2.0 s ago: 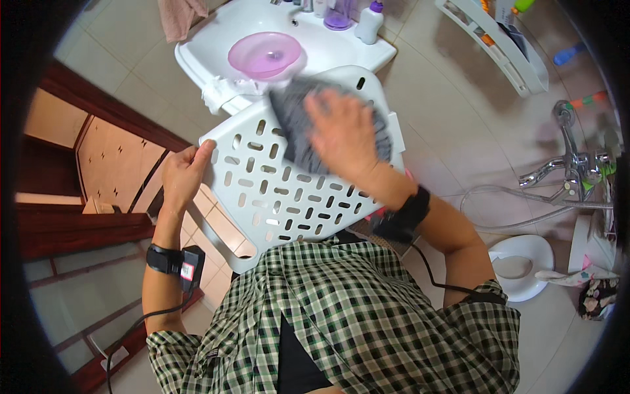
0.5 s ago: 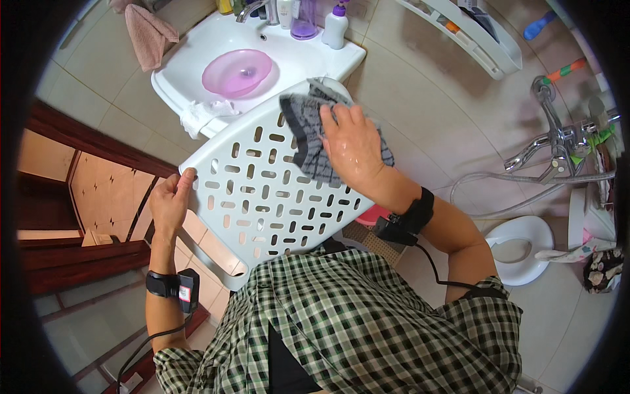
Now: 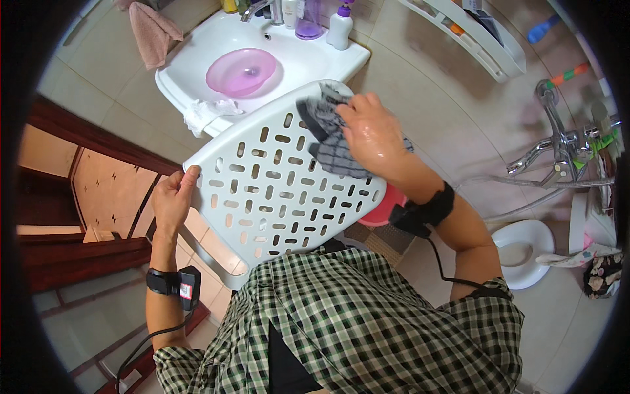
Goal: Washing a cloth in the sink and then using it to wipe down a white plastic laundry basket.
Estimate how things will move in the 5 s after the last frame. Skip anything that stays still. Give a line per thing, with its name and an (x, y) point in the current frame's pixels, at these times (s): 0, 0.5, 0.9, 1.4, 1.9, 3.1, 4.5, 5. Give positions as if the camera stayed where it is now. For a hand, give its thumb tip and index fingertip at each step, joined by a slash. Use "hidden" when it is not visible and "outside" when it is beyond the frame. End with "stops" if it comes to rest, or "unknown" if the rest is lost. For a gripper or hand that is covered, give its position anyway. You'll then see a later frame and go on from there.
white plastic laundry basket: (282, 182) (286, 177) (286, 179) (293, 167) (281, 170) (244, 204) (243, 191) (249, 198)
gray checked cloth: (340, 130) (331, 99) (355, 117) (379, 99) (318, 99) (287, 183) (280, 192) (283, 208)
left hand: (193, 168)/(190, 188) (192, 172)/(190, 194) (195, 174)/(196, 193) (197, 172)/(199, 191) (191, 166)/(187, 187) (184, 190)/(182, 204) (187, 186)/(184, 200) (189, 188)/(187, 198)
right hand: (351, 126)/(345, 115) (326, 102)/(336, 69) (347, 122)/(351, 83) (371, 89)/(371, 83) (308, 93)/(314, 67) (288, 201)/(273, 189) (278, 204)/(262, 193) (283, 227)/(269, 217)

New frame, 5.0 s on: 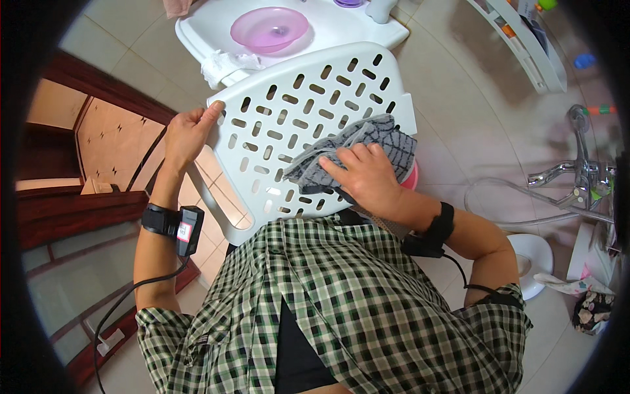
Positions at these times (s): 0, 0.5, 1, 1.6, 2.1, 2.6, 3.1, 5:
white plastic laundry basket: (300, 133) (295, 138) (295, 127) (291, 142) (409, 80) hidden (426, 141) (151, 210)
gray checked cloth: (352, 153) (350, 151) (283, 163) (422, 155) (486, 185) hidden (540, 167) (210, 129)
left hand: (220, 105)/(210, 123) (218, 115)/(209, 131) (213, 113)/(205, 132) (207, 113)/(199, 130) (209, 35)/(186, 85) outside/(367, 20) (164, 198)/(223, 180) (96, 231)/(126, 202)
right hand: (347, 177)/(331, 161) (344, 166)/(330, 147) (274, 194)/(253, 188) (411, 163)/(403, 152) (511, 126)/(484, 119) unknown

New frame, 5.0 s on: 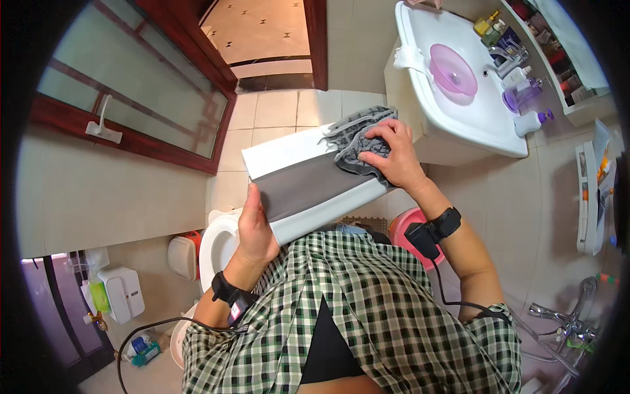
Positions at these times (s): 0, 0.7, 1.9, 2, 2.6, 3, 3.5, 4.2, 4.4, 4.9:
white plastic laundry basket: (315, 182) (348, 197) (368, 204) (370, 196) (383, 174) (385, 125) (380, 145) (383, 169) (375, 171) (367, 165)
gray checked cloth: (361, 141) (375, 191) (340, 170) (385, 171) (423, 178) (427, 150) (419, 148) (386, 121) (388, 144) (383, 167)
left hand: (251, 183)/(285, 170) (307, 197)/(327, 199) (351, 220)/(348, 200) (354, 226)/(352, 203) (376, 146)/(362, 156) (380, 182)/(381, 171) (376, 200)/(369, 176) (363, 235)/(368, 218) (361, 235)/(366, 218) (357, 234)/(366, 219)
right hand: (364, 157)/(368, 139) (381, 207)/(377, 198) (349, 165)/(350, 151) (377, 160)/(378, 155) (422, 169)/(418, 160) (434, 144)/(431, 131) (430, 146)/(425, 135) (374, 120)/(376, 102) (371, 163)/(375, 139) (370, 180)/(371, 157)

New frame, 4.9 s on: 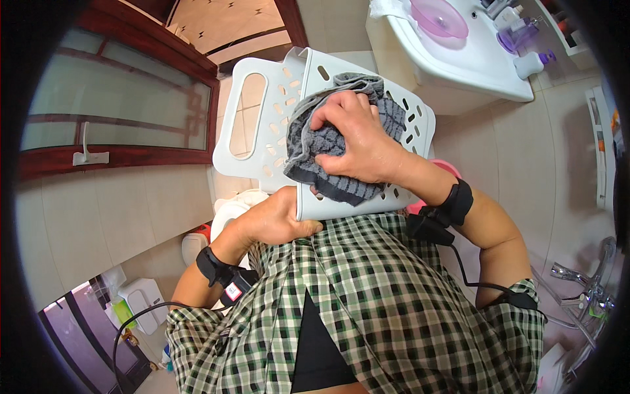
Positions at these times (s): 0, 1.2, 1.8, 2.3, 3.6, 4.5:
white plastic laundry basket: (320, 138) (316, 119) (318, 127) (308, 130) (300, 126) (314, 133)
gray checked cloth: (340, 138) (347, 146) (361, 163) (407, 129) (396, 144) (379, 159)
left hand: (316, 229)/(329, 207) (314, 216)/(316, 183) (317, 218)/(321, 187) (304, 214)/(307, 181) (300, 207)/(305, 172) (310, 223)/(318, 187)
right hand: (325, 158)/(319, 127) (336, 190)/(315, 174) (345, 178)/(328, 172) (408, 106)/(402, 95) (380, 146)/(372, 134) (345, 201)/(344, 188)

